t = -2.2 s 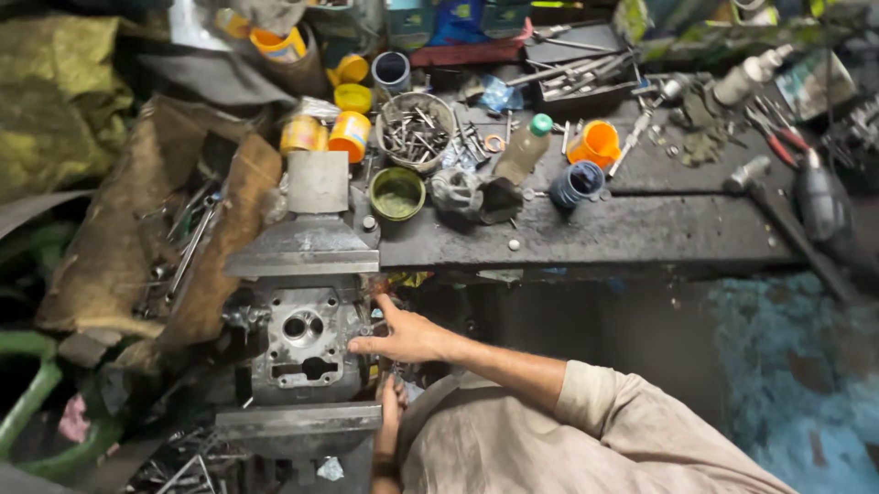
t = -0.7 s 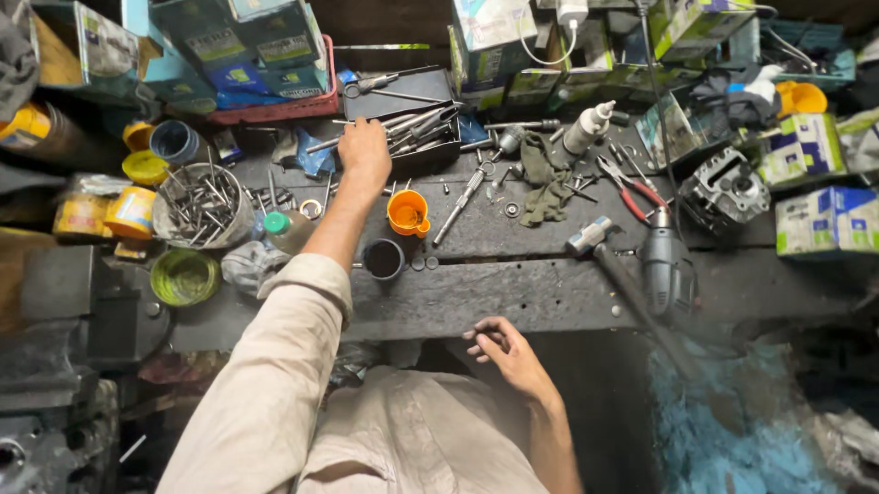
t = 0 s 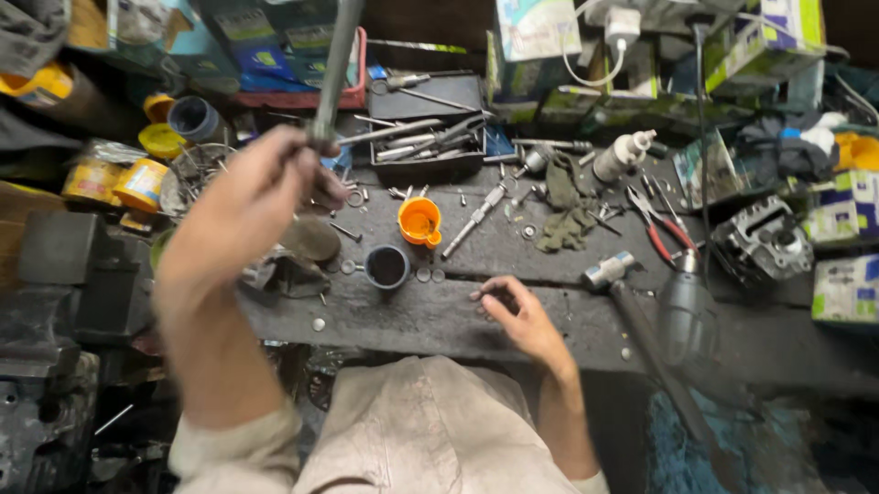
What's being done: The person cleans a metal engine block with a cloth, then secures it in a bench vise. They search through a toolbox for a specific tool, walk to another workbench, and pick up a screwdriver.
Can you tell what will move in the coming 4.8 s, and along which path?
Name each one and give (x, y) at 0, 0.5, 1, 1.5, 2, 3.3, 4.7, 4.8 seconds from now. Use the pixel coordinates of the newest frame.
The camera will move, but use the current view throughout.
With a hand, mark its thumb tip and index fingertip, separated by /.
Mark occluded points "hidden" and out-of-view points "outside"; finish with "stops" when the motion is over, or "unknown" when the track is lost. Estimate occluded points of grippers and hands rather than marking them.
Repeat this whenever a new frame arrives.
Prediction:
steel cutter holder with thin pilot stem: (334, 82) (372, 308) (334, 323) (366, 277) (369, 282) (333, 453) outside outside
thin steel tommy bar: (439, 100) (416, 94) (447, 50) (430, 185) (417, 291) (285, 492) hidden hidden
left hand: (320, 154)/(334, 153) (367, 332)/(382, 341) (337, 343)/(351, 352) (367, 283)/(384, 278) (366, 288)/(386, 281) (276, 470)/outside outside (366, 473)/(355, 467)
right hand: (485, 298)/(481, 289) (435, 96)/(444, 90) (471, 47)/(467, 25) (499, 308)/(492, 298) (460, 327)/(448, 306) unknown

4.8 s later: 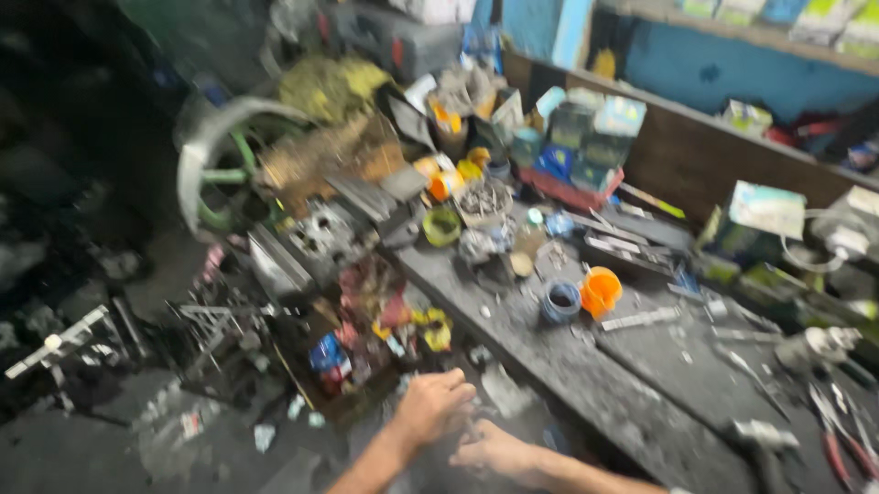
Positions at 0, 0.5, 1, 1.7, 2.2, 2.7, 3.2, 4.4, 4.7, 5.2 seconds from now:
steel cutter holder with thin pilot stem: (469, 458) (470, 451) (471, 445) (458, 450) (471, 432) (507, 386) (497, 330) (418, 262) (428, 242) (461, 279)
thin steel tommy bar: hidden hidden hidden (422, 424) (440, 401) (483, 359) hidden (417, 277) (430, 286) (449, 300)
pointed file with dark handle: (649, 249) (649, 249) (649, 249) (649, 249) (649, 249) (649, 249) (649, 249) (680, 249) (664, 298) (622, 291)
left hand: (469, 412)/(467, 399) (479, 414)/(468, 419) (458, 423)/(434, 439) (453, 414)/(424, 434) (471, 395)/(451, 409) (512, 353)/(489, 365) (494, 306)/(481, 317) (416, 255)/(426, 274) (444, 263)/(437, 265) (465, 290)/(455, 286)
right hand: (453, 467)/(464, 465) (487, 425)/(476, 401) (538, 413)/(543, 398) (483, 480)/(488, 457) (499, 471)/(506, 449) (531, 414)/(527, 410) (593, 341)/(593, 345) (715, 266)/(720, 262) (681, 310)/(689, 308) (656, 303)/(657, 293)

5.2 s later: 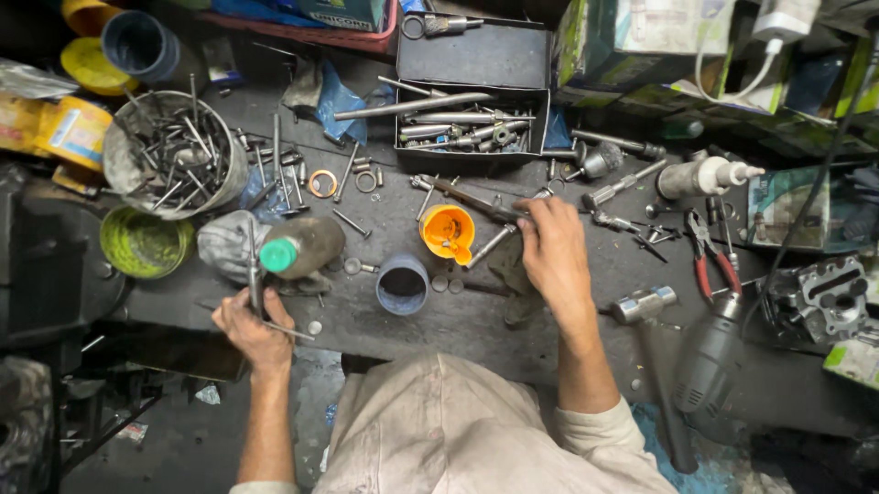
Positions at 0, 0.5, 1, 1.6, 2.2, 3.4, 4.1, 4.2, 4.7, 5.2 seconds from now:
steel cutter holder with thin pilot stem: (255, 274) (266, 283) (266, 294) (261, 284) (259, 304) (266, 285) (268, 289) (268, 290) (273, 283) (274, 283)
thin steel tommy bar: (261, 321) (258, 326) (214, 315) (209, 311) (208, 322) (213, 309) (214, 314) (221, 315) (262, 323) (253, 322)
pointed file with dark handle: (474, 203) (453, 186) stops
bunch of steel shafts with narrow stems: (456, 123) (456, 123) (478, 130) (607, 110) (558, 131) (494, 128) (402, 94) stops
long thick steel rod: (412, 106) (412, 106) (412, 106) (412, 106) (412, 106) (412, 106) (406, 121) (418, 131) (438, 131) (439, 129)
left hand: (272, 287)/(255, 292) (288, 304)/(262, 303) (283, 312)/(261, 314) (281, 315)/(259, 311) (276, 323)/(257, 323) (279, 306)/(246, 295) (278, 303)/(266, 306) (278, 302)/(267, 305) (281, 294)/(268, 296) (281, 295)/(268, 299)
right hand: (523, 221)/(519, 203) (504, 139)/(495, 102) (501, 158)/(500, 124) (649, 145)/(647, 122) (608, 122)/(602, 125) (556, 112)/(548, 127) (426, 144)/(426, 110) (427, 147)/(426, 117) (440, 152)/(444, 118) (443, 159)/(452, 132)

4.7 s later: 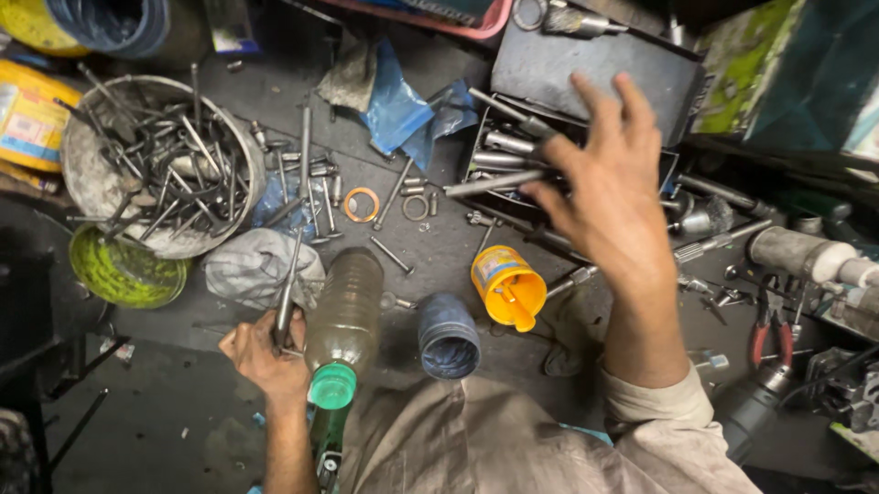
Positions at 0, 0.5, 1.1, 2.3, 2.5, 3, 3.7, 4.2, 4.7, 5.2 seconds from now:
steel cutter holder with thin pilot stem: (287, 298) (288, 296) (287, 292) (284, 284) (281, 281) (246, 433) outside outside outside outside
thin steel tommy bar: (275, 347) (264, 344) (269, 343) (277, 338) (273, 333) (284, 481) outside outside hidden hidden
long thick steel rod: (529, 177) (528, 172) (541, 139) (541, 139) (541, 139) (541, 139) hidden hidden hidden hidden
left hand: (296, 311)/(282, 314) (296, 311)/(281, 316) (297, 306)/(282, 310) (293, 300)/(278, 299) (293, 297)/(275, 294) (263, 440)/(249, 436) outside outside outside outside
right hand: (520, 193)/(535, 151) (520, 200)/(538, 166) (626, 207)/(615, 193) (674, 264)/(670, 247) (629, 294)/(626, 277) outside/(323, 459) outside outside outside outside

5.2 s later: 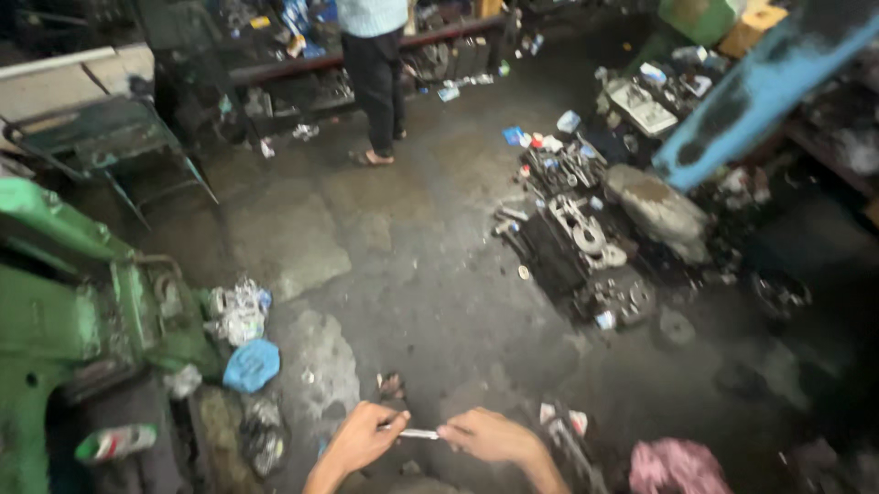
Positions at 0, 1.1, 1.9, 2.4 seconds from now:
steel cutter holder with thin pilot stem: (416, 434) (507, 87) outside outside
left hand: (403, 417)/(395, 431) (510, 76)/(510, 73) outside outside
right hand: (444, 427)/(455, 439) (493, 112)/(498, 104) outside outside

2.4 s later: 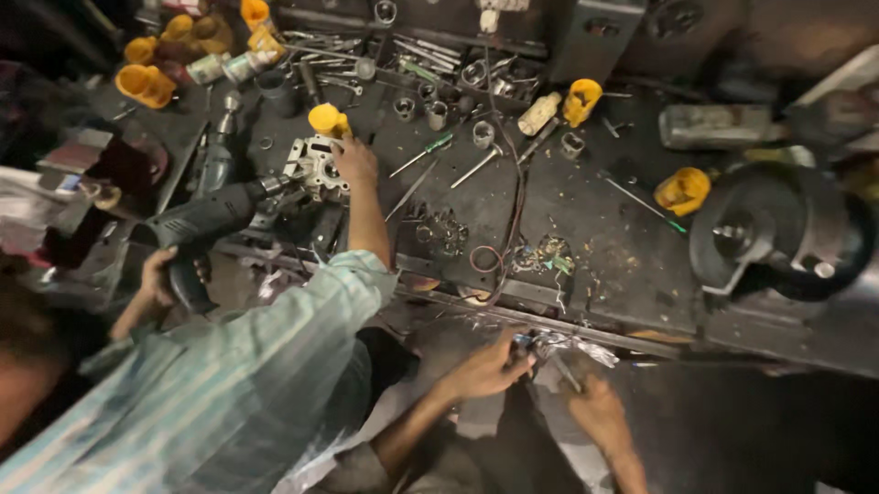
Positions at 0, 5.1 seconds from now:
left hand: (529, 362)/(525, 333) (356, 73)/(367, 83)

